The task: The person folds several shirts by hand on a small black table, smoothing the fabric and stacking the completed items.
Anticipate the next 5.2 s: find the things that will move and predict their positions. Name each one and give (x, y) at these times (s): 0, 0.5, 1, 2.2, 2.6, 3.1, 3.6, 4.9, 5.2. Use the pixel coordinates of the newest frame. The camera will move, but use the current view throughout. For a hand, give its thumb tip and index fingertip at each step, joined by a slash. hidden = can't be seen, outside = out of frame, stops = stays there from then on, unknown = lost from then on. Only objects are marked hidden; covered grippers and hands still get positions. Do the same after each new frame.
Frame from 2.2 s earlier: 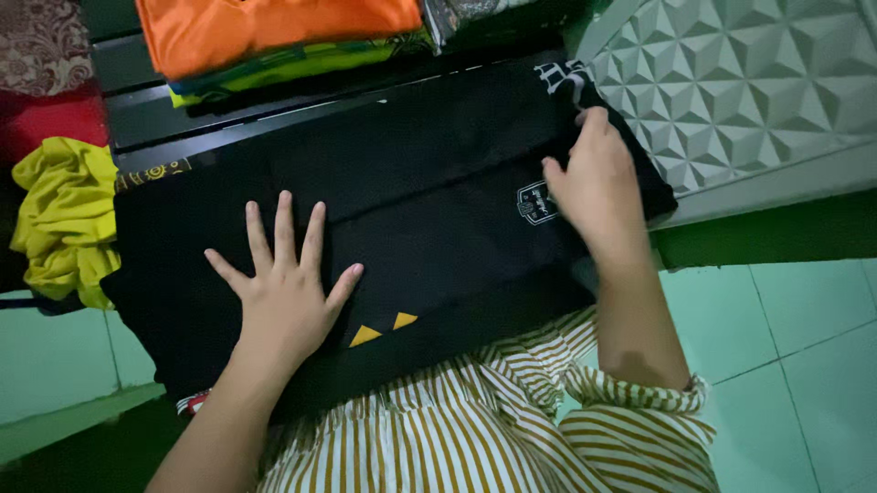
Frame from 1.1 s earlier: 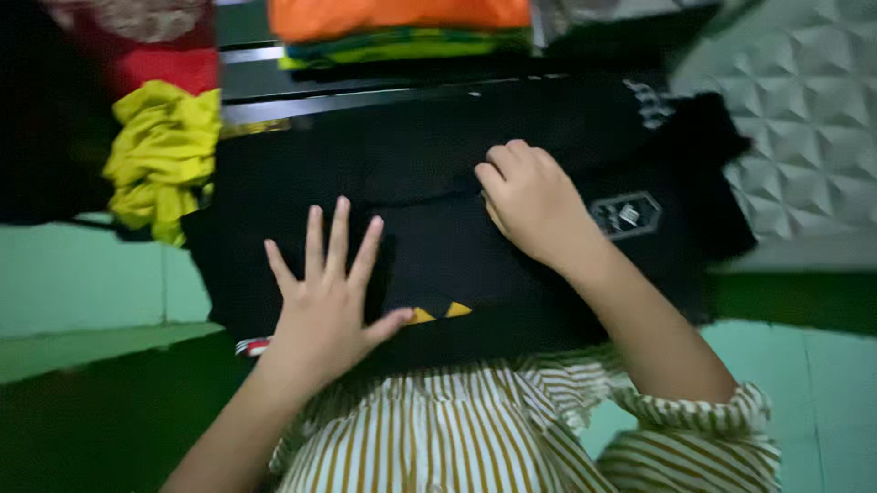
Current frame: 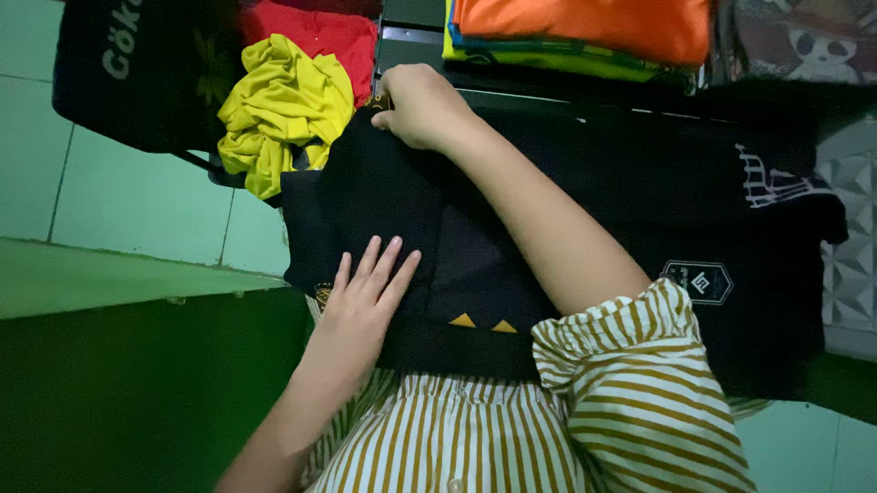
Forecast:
black polo shirt with yellow paisley print: (541, 233) (521, 230) (505, 232) (511, 232) (517, 228) (511, 226) (505, 227) (515, 224) (524, 226)
left hand: (382, 308)/(415, 253) (455, 246)/(437, 174) (452, 240)/(436, 173) (453, 244)/(448, 181) stops
right hand: (378, 124)/(392, 105) (546, 211)/(542, 137) (804, 217)/(817, 186) (793, 182)/(838, 154) (774, 211)/(791, 160) (755, 242)/(860, 197) (748, 301)/(786, 301) (782, 171)/(824, 127) (856, 169)/outside

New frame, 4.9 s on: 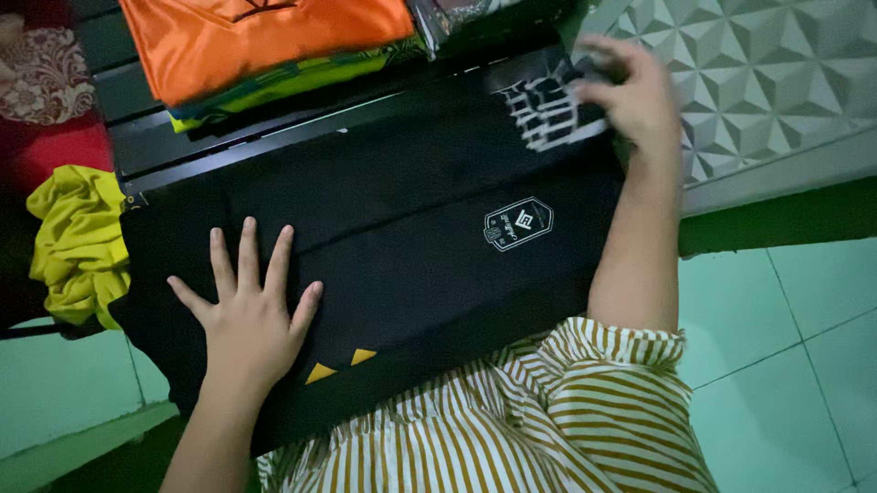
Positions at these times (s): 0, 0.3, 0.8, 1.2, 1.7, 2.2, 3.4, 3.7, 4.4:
black polo shirt with yellow paisley print: (377, 240) (379, 241) (376, 243) (379, 241) (379, 242) (379, 242) (380, 242) (380, 243) (410, 231)
right hand: (577, 92)/(588, 41) (624, 68)/(626, 35) (595, 99)/(615, 66) (584, 139)/(605, 91) (478, 149)/(484, 97) (536, 116)/(565, 67) (587, 146)/(617, 148) (582, 146)/(618, 133) (654, 107)/(669, 95)

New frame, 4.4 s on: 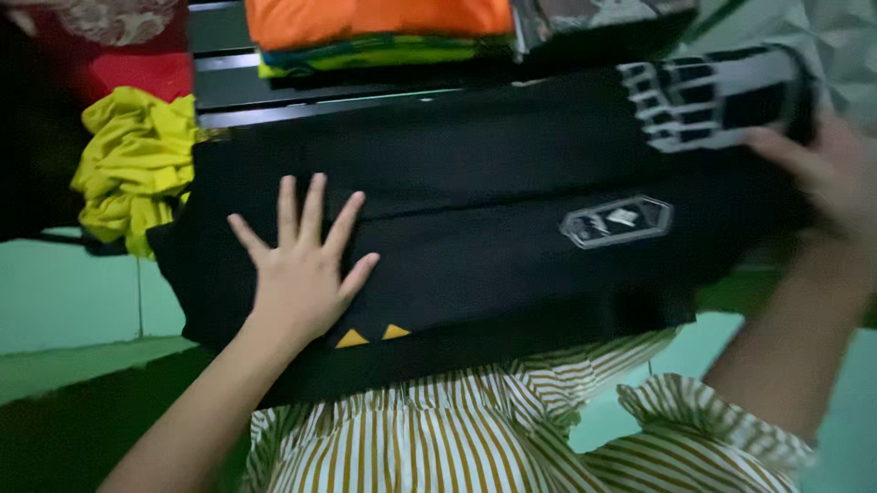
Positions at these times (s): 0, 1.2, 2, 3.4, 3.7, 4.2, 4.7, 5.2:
black polo shirt with yellow paisley print: (459, 212) (482, 217) (399, 228) (367, 226) (369, 218) (426, 217) (420, 210) (426, 215)
left hand: (373, 259)/(356, 194) (409, 200)/(456, 189) (361, 253)/(359, 213) (368, 313)/(345, 251) (391, 319)/(375, 256) (410, 345)/(402, 277) (288, 112)/(278, 89) (359, 136)/(340, 85)
right hand: (738, 138)/(754, 130) (604, 93)/(635, 60) (360, 143)/(343, 118) (503, 159)/(540, 116) (509, 203)/(542, 136) (602, 198)/(649, 132) (361, 349)/(365, 305) (385, 322)/(368, 297)

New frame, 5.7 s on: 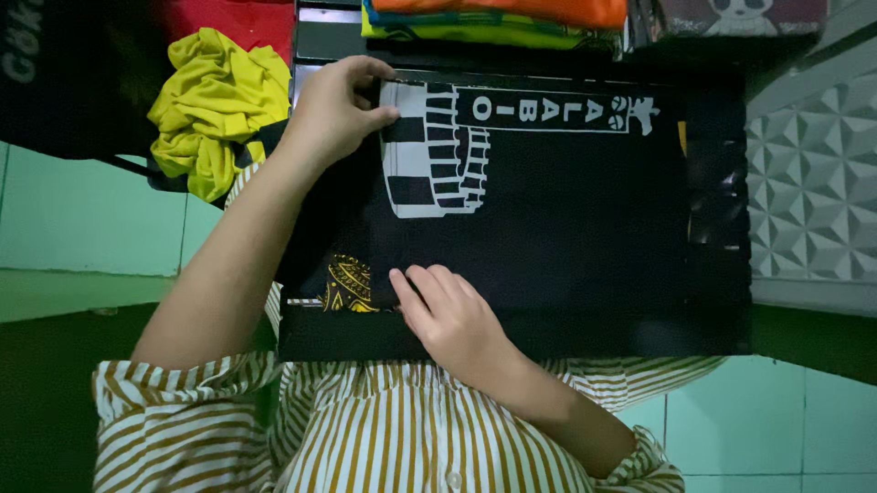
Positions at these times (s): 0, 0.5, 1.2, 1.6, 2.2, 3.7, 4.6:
black polo shirt with yellow paisley print: (473, 199) (481, 198) (474, 195) (485, 199) (540, 171) (509, 217) (507, 198)
left hand: (397, 112)/(390, 70) (464, 219)/(468, 161) (308, 245)/(264, 216) (314, 247)/(293, 235) (479, 172)/(470, 135) (413, 197)/(395, 184) (409, 251)/(385, 211)
right hand: (406, 311)/(397, 272) (434, 300)/(434, 279) (459, 237)/(490, 168) (436, 143)/(453, 96) (438, 281)/(471, 189) (610, 211)/(619, 213) (606, 266)/(652, 232)

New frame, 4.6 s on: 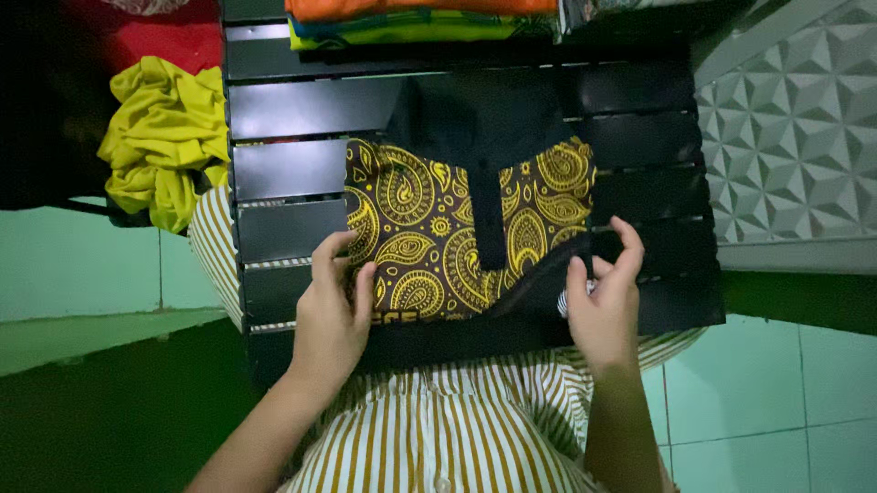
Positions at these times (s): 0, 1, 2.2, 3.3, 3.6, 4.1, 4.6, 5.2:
black polo shirt with yellow paisley print: (469, 205) (472, 198) (473, 204) (467, 212) (462, 229) outside outside outside
left hand: (375, 270)/(346, 233) (444, 280)/(431, 214) (383, 251)/(330, 205) (390, 255)/(398, 242) (378, 269)/(383, 235) outside outside outside
right hand: (576, 262)/(619, 222) (503, 266)/(535, 207) (577, 246)/(590, 255) (549, 256)/(574, 237) (549, 259)/(541, 228) outside outside outside

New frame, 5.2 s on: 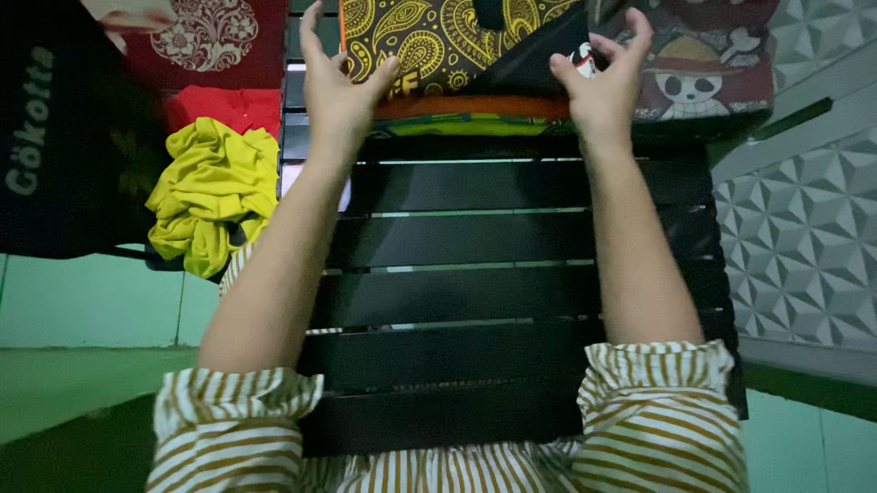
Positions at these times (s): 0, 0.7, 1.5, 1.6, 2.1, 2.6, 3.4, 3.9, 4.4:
left hand: (393, 67)/(317, 6) (451, 127)/(443, 68) (434, 109)/(440, 68) (428, 111)/(439, 68) (402, 94)/(416, 48) (415, 112)/(407, 37) (412, 102)/(430, 52) (411, 100)/(433, 52) (453, 119)/(446, 68)
right hand: (556, 66)/(626, 15) (462, 123)/(468, 73) (472, 126)/(459, 76) (474, 119)/(465, 72) (549, 91)/(537, 59) (515, 105)/(521, 49) (530, 110)/(522, 55) (535, 101)/(543, 62) (457, 127)/(460, 69)

